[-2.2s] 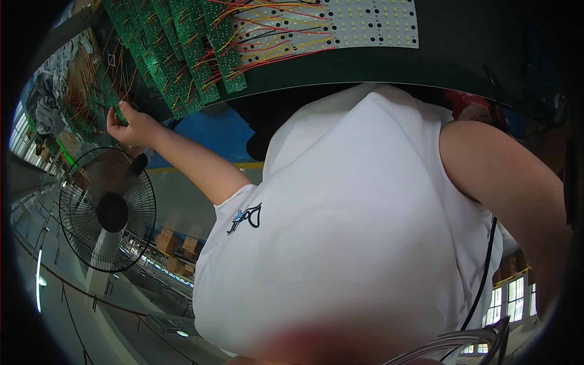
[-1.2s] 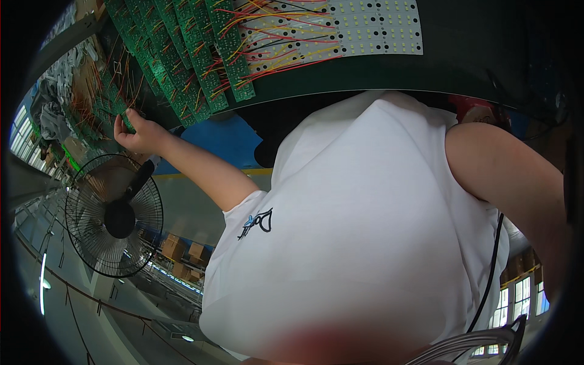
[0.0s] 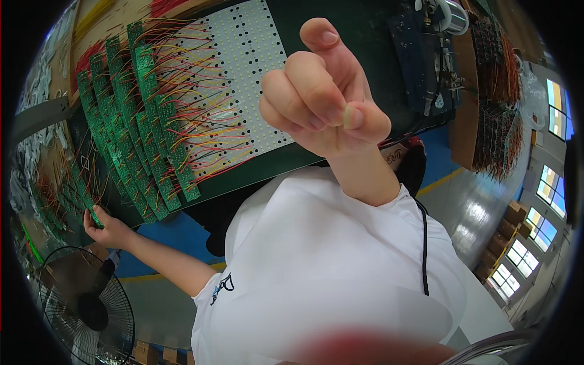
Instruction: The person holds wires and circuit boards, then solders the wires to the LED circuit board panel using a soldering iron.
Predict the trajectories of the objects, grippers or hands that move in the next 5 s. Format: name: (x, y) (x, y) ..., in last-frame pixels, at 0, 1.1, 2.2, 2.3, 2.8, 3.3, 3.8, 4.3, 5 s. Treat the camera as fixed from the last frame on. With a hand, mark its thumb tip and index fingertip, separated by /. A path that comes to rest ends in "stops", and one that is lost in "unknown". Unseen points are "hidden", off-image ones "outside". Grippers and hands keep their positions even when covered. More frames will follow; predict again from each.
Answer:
green circuit board strip with wires: (84, 193) (84, 193) (84, 193) (84, 193) (84, 193) (84, 193) (84, 193) (69, 212) (179, 60)
soldering iron with solder feed tube: (429, 62) (429, 62) (429, 62) (429, 62) (429, 62) (429, 62) (429, 62) (429, 62) (407, 52)
left hand: (92, 207)/(88, 210) (274, 170)/(253, 169) unknown
right hand: (359, 62)/(345, 24) (269, 166)/(343, 130) (301, 180)/(298, 181) (292, 194)/(291, 198) (286, 177)/(284, 180) (316, 158)/(329, 171) (413, 148)/(416, 163) (438, 77)/(458, 81) (398, 79)/(421, 77)

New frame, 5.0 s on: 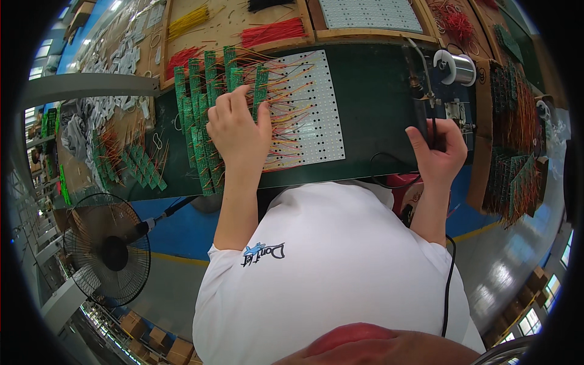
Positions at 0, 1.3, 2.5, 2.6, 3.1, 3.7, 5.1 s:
green circuit board strip with wires: (260, 89) (256, 83) hidden hidden (249, 74) (256, 73) (251, 86)
soldering iron with solder feed tube: (420, 105) (523, 146) (382, 24) (381, 29) (376, 32) (380, 28) (383, 25)
left hand: (260, 101)/(247, 93) (307, 121)/(298, 92) (263, 64)/(259, 55) (272, 64)/(269, 53) (243, 78)/(234, 84) (246, 61)/(238, 64) (265, 36)/(261, 28)
right hand: (409, 126)/(428, 125) (537, 172)/(526, 143) (403, 17)/(395, 20) (403, 23)/(394, 25) (396, 23)/(389, 26) (399, 23)/(393, 24) (395, 18)/(389, 22)

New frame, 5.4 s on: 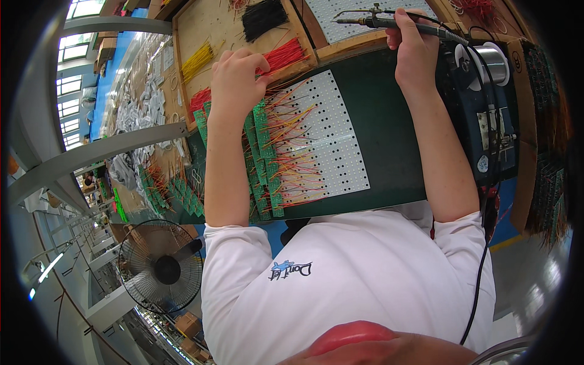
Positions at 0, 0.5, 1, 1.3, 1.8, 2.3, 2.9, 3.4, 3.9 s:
soldering iron with solder feed tube: (388, 23) (387, 22) (388, 24) (389, 28) (378, 30) (392, 41) (377, 44) (381, 48) (366, 68)
left hand: (266, 78)/(262, 69) (262, 82)/(257, 76) (254, 79)/(255, 78) (256, 80)/(258, 77) (274, 89)/(275, 79) (271, 89)/(277, 80) (287, 92)/(292, 85) (288, 93)/(288, 90) (288, 96)/(293, 85)
right hand: (399, 13)/(394, 17) (402, 14)/(399, 26) (403, 16)/(403, 28) (412, 19)/(403, 22) (396, 22)/(387, 24) (408, 47)/(422, 35) (393, 36)/(387, 36) (402, 38)/(391, 43) (372, 60)/(382, 55)

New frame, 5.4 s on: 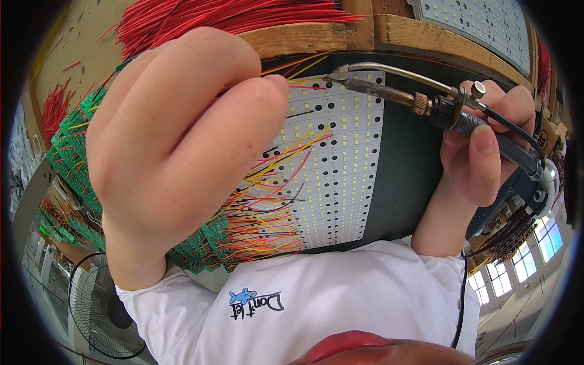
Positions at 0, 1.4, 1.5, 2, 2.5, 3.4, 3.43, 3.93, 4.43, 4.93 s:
green circuit board strip with wires: hidden hidden hidden hidden (162, 136) (168, 127) (168, 128) (156, 124) (136, 74) (151, 157)
soldering iron with solder feed tube: (449, 114) (447, 129) (447, 128) (451, 130) (473, 120) (465, 112) (465, 111) (469, 106) (474, 111) (479, 110)
left hand: (250, 94)/(264, 85) (254, 91)/(269, 79) (254, 92)/(269, 81) (251, 94)/(269, 80) (157, 150)/(138, 139) (174, 123)/(177, 121) (174, 128)/(177, 127) (187, 146)/(181, 146) (244, 120)/(250, 110) (184, 213)/(165, 196)
right hand: (481, 133)/(493, 123) (472, 146)/(493, 132) (472, 146)/(493, 132) (476, 151)/(495, 132) (506, 138)/(509, 123) (500, 129)/(498, 125) (500, 128)/(499, 124) (506, 124)/(502, 114) (511, 134)/(507, 124) (513, 136)/(513, 109)

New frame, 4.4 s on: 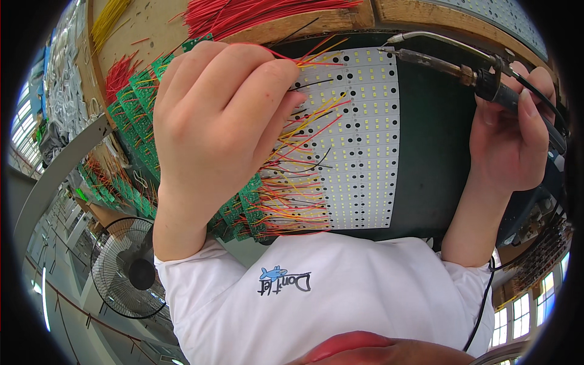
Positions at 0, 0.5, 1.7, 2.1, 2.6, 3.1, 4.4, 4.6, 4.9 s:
green circuit board strip with wires: (201, 44) (206, 90) stops
soldering iron with solder feed tube: (488, 85) (494, 85) (474, 106) (464, 107) (457, 100) (479, 107) (460, 113) stops
left hand: (283, 87)/(285, 73) (222, 138)/(210, 119) (280, 88)/(299, 68) (279, 86)/(294, 67) (277, 92)/(292, 70) (272, 94)/(290, 70) (282, 97)/(299, 70) (282, 100)/(301, 70) (275, 112)/(301, 72)
right hand: (527, 106)/(521, 95) (531, 111)/(524, 79) (503, 114)/(517, 108) (492, 120)/(508, 105) (483, 111)/(504, 100) (505, 123)/(517, 104) (477, 129)/(506, 112) (476, 125)/(505, 110) (479, 129)/(506, 110)

